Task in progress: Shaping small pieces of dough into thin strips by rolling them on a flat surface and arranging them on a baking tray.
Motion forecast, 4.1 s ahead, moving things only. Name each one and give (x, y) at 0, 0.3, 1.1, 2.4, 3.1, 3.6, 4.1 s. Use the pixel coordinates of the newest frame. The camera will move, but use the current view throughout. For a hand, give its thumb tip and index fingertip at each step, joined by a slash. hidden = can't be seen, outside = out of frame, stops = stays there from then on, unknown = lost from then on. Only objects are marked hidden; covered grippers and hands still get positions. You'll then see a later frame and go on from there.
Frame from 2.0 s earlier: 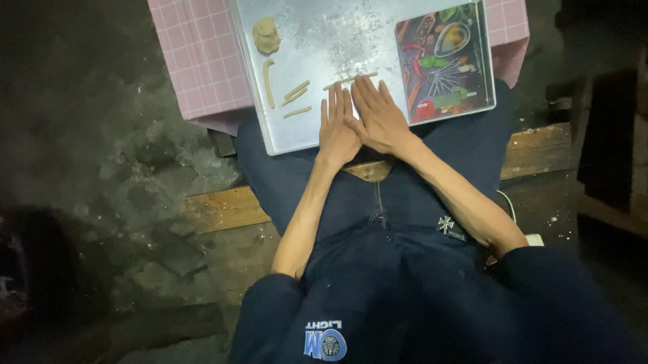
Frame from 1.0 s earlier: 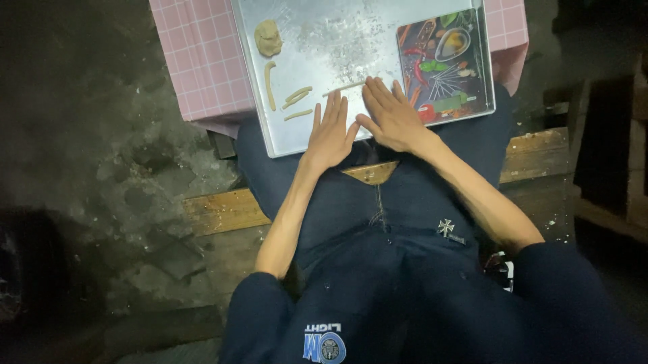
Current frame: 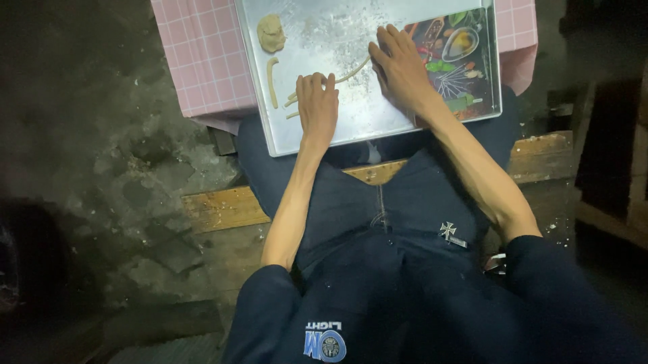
thin dough strip: (349, 76) (351, 74) (364, 59) (346, 51) (365, 80) (354, 55) (366, 76)
left hand: (334, 90)/(331, 76) (342, 82)/(340, 76) (363, 61)/(362, 63) (381, 50)/(349, 21) (408, 111)/(395, 80) (400, 41)/(379, 9) (404, 100)/(399, 69)
right hand: (375, 62)/(371, 46) (367, 64)/(368, 62) (368, 59)/(365, 57) (393, 65)/(392, 58) (409, 59)/(403, 52) (416, 56)/(412, 46) (416, 57)/(410, 50)

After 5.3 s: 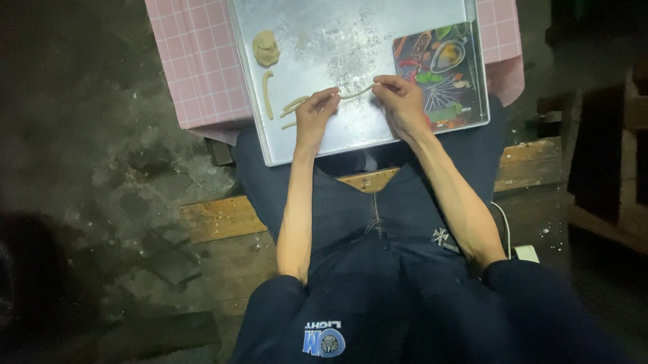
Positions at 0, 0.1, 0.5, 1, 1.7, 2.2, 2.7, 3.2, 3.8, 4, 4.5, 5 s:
thin dough strip: (355, 95) (355, 101) (354, 112) (355, 110) (358, 105) (359, 100) stops
left hand: (340, 96)/(337, 89) (343, 97)/(341, 91) (351, 103)/(345, 95) (356, 103)/(355, 98) (360, 109)/(358, 96) (363, 116)/(350, 96) (353, 101)/(353, 97) (352, 99)/(351, 98) stops
right hand: (369, 88)/(373, 79) (364, 93)/(368, 82) (359, 102)/(363, 93) (357, 103)/(358, 95) (362, 97)/(359, 95) (369, 90)/(367, 88) (370, 90)/(364, 88) (365, 95)/(363, 94) (362, 101)/(364, 94) stops

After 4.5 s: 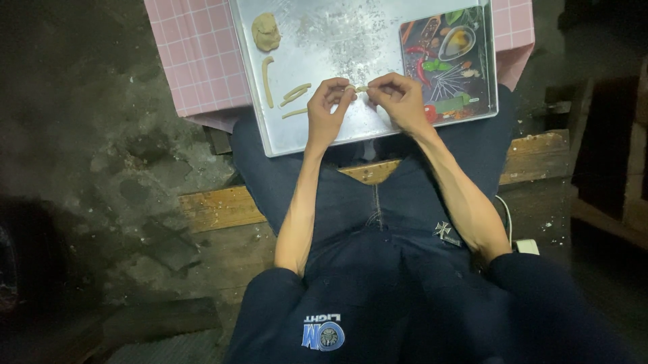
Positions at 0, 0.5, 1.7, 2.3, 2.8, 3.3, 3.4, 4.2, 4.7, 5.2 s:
left hand: (352, 90)/(348, 82) (354, 91)/(352, 83) (360, 96)/(356, 89) (360, 97)/(357, 90) (363, 97)/(360, 86) (350, 98)/(342, 69) (345, 98)/(343, 80) (363, 92)/(365, 88) (366, 91)/(368, 88) (348, 84)/(350, 84)
right hand: (366, 91)/(368, 83) (366, 91)/(368, 82) (365, 93)/(369, 78) (364, 97)/(363, 86) (361, 97)/(364, 81) (369, 92)/(367, 72) (381, 85)/(379, 72) (370, 90)/(366, 89) (375, 89)/(374, 87) (388, 82)/(391, 74)

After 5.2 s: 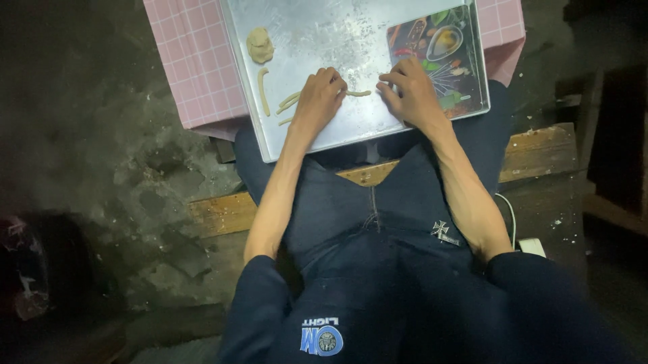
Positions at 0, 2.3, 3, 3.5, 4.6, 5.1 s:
thin dough strip: (289, 99) (289, 99) (289, 99) (284, 111) (441, 63) (355, 85)
right hand: (378, 86)/(381, 78) (383, 82)/(386, 80) (340, 98)/(338, 94) (291, 111)/(293, 108) (445, 73)/(452, 63) (348, 91)/(351, 89)

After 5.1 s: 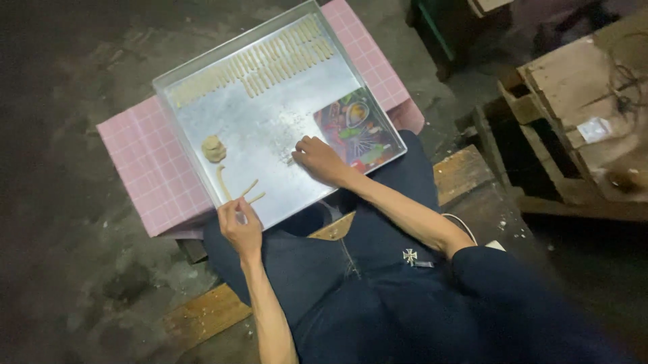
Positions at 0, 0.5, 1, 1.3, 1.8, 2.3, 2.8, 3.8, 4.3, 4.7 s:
thin dough strip: (300, 153) (289, 139) (278, 125) (292, 151) (290, 150) (290, 156) (290, 162) (274, 134) (289, 162) (287, 157)
left hand: (241, 200)/(242, 201) (240, 197)/(243, 198) (240, 198)/(243, 197) (241, 198)/(243, 197) (241, 200)/(245, 198) (242, 199)/(245, 198) (242, 199)/(246, 201) (243, 199)/(246, 199) (247, 198)/(250, 199) (312, 171)/(293, 158)
right hand: (296, 159)/(297, 157) (271, 175)/(282, 149) (255, 135)/(263, 103) (281, 179)/(283, 149) (276, 179)/(283, 148) (251, 133)/(256, 102) (288, 196)/(292, 170) (252, 155)/(257, 123) (289, 195)/(295, 168) (296, 179)/(294, 154)

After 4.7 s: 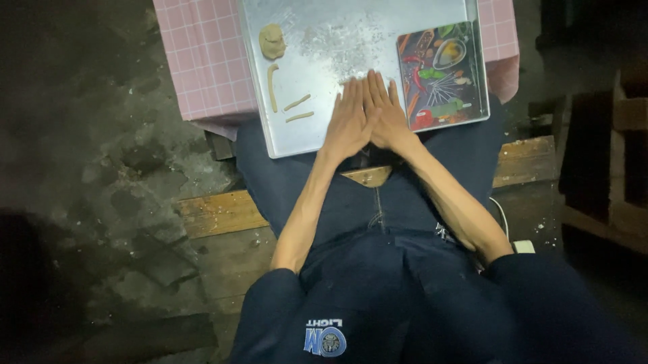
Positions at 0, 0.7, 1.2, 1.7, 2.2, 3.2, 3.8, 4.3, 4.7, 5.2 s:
thin dough strip: (359, 81) (361, 73) (351, 78) (365, 82) (368, 81) (360, 60) (361, 85) (364, 88) (363, 85) (373, 84)
left hand: (379, 107)/(360, 84) (377, 96)/(359, 59) (341, 89)/(344, 76) (359, 81)/(361, 77) (366, 79)/(362, 81) (386, 70)/(366, 36) (379, 111)/(368, 82) (355, 92)/(357, 87) (360, 87)/(360, 86) (363, 83)/(363, 86)
right hand: (354, 110)/(361, 80) (351, 88)/(359, 52) (375, 91)/(381, 89) (371, 85)/(372, 85) (370, 79)/(373, 81) (390, 88)/(391, 85) (384, 92)/(383, 90) (369, 89)/(372, 87) (370, 86)/(370, 86) (382, 83)/(384, 84)

